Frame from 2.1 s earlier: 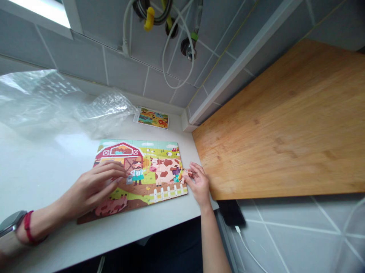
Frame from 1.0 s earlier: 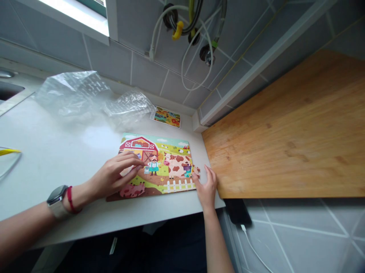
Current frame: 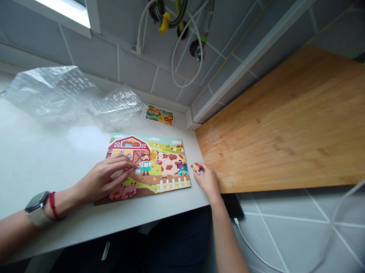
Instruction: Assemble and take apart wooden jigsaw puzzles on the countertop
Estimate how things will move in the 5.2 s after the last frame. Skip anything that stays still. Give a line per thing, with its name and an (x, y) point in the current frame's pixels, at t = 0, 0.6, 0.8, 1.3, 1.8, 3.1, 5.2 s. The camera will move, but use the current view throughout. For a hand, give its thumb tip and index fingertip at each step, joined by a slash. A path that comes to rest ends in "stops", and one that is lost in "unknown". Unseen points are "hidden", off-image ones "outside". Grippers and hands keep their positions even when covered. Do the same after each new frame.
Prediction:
yellow-green cow tail puzzle piece: (196, 168) (189, 170) (185, 169) (185, 166) (186, 168) (181, 171) (183, 170)
right hand: (196, 172)/(195, 164) (193, 176)/(189, 165) (192, 175)/(182, 164) (187, 171)/(187, 163) (191, 164)/(188, 161) (179, 182)/(178, 170) (187, 178)/(184, 173)

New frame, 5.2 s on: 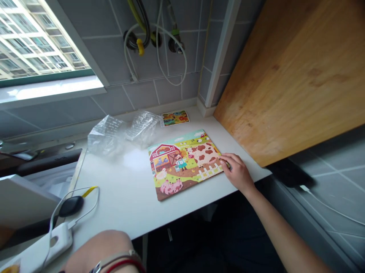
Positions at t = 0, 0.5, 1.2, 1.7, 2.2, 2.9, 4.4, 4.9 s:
pink pig puzzle piece: (168, 188) (168, 188) (168, 188) (168, 188) (168, 188) (169, 187) (172, 181) (173, 183)
white fence corner puzzle piece: (217, 168) (217, 168) (217, 168) (217, 168) (217, 168) (218, 166) (221, 161) (220, 162)
right hand: (223, 161)/(218, 157) (222, 162)/(218, 157) (224, 161)/(219, 157) (228, 171)/(219, 157) (225, 168)/(217, 158) (226, 166)/(220, 162) (229, 160)/(224, 160) (228, 161)/(218, 160)

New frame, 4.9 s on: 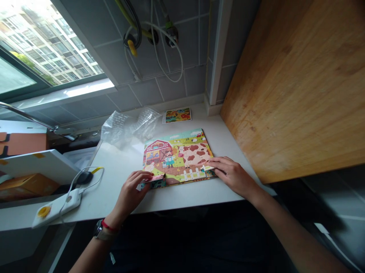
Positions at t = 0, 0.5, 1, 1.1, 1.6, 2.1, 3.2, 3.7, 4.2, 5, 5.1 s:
white fence corner puzzle piece: (208, 167) (206, 161) (208, 158) (207, 158) (209, 158) (212, 161) (205, 166) (201, 167) (197, 170) (188, 175) (187, 175)
left hand: (149, 181)/(151, 180) (149, 184)/(154, 177) (148, 184)/(155, 178) (147, 184)/(153, 178) (145, 187)/(151, 180) (147, 189)/(153, 182) (145, 188)/(152, 180) (145, 188)/(152, 182) (145, 189)/(151, 181) (150, 189)/(158, 183) (150, 189)/(158, 183)
right hand: (216, 167)/(205, 164) (215, 164)/(206, 161) (215, 163)/(206, 156) (213, 162)/(204, 155) (209, 164)/(203, 157) (210, 166)/(207, 157) (199, 180)/(192, 171) (201, 174)/(190, 169) (196, 173)/(185, 169) (183, 186)/(173, 174) (183, 185)/(172, 174)

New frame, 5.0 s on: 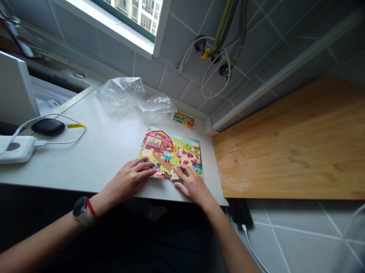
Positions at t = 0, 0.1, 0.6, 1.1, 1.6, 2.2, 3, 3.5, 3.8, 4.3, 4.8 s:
pink pig puzzle piece: (157, 173) (156, 173) (156, 173) (158, 175) (166, 167) (188, 163) (186, 168) (187, 166) (185, 167) (185, 169) (186, 171)
white fence corner puzzle piece: (177, 174) (176, 174) (178, 175) (198, 165) (184, 167) hidden hidden hidden hidden hidden hidden
left hand: (147, 175)/(155, 172) (147, 175)/(155, 172) (148, 175)/(156, 172) (149, 177)/(156, 172) (156, 168)/(166, 165) (183, 164)/(190, 165) (178, 156)/(187, 154) (177, 169)/(191, 165) (181, 171)/(184, 163) (180, 172)/(179, 166) (181, 173)/(176, 170)
right hand: (176, 182)/(172, 169) (177, 181)/(172, 169) (180, 180)/(175, 169) (202, 173)/(200, 162) (186, 172)/(183, 162) (189, 175)/(193, 159) (184, 175)/(183, 164) (186, 170)/(191, 156) (183, 175)/(184, 159) (183, 175)/(181, 159) (182, 178)/(182, 164)

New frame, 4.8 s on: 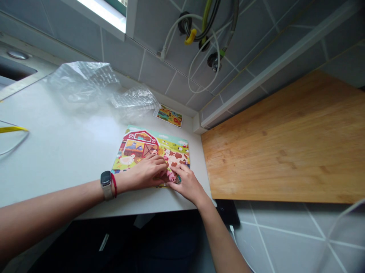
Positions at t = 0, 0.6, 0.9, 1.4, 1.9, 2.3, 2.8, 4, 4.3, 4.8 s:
pink pig puzzle piece: (172, 177) (174, 177) (174, 175) (171, 172) (171, 173) (197, 149) (197, 145) stops
brown-spotted cow puzzle piece: hidden hidden hidden hidden hidden (176, 166) (176, 166) (177, 166) (179, 163) (190, 153)
left hand: (165, 180)/(160, 177) (165, 180)/(163, 175) (164, 178)/(171, 167) (161, 175)/(171, 167) (163, 177)/(175, 163) (164, 173)/(175, 164) (163, 177)/(170, 172) (163, 187)/(170, 167) (163, 185)/(168, 169) (163, 185)/(168, 170)
right hand: (168, 185)/(167, 169) (169, 185)/(171, 174) (171, 180)/(171, 174) (170, 178)/(168, 173) (174, 178)/(170, 166) (194, 147)/(194, 148) (193, 144)/(192, 140) (178, 174)/(171, 168) (183, 168)/(175, 161) (197, 154)/(192, 146)

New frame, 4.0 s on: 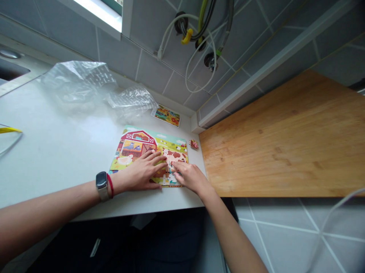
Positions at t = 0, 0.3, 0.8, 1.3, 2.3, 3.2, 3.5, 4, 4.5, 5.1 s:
brown-spotted cow puzzle piece: (175, 165) (177, 162) (188, 152) (182, 162) (182, 159) (175, 158) (174, 159) (173, 159) (175, 155) (177, 150)
right hand: (176, 173)/(169, 167) (181, 167)/(173, 161) (195, 153)/(190, 145) (182, 165)/(178, 156) (182, 164)/(183, 154) (175, 160)/(176, 150) (172, 163)/(176, 153) (171, 162)/(177, 154) unknown

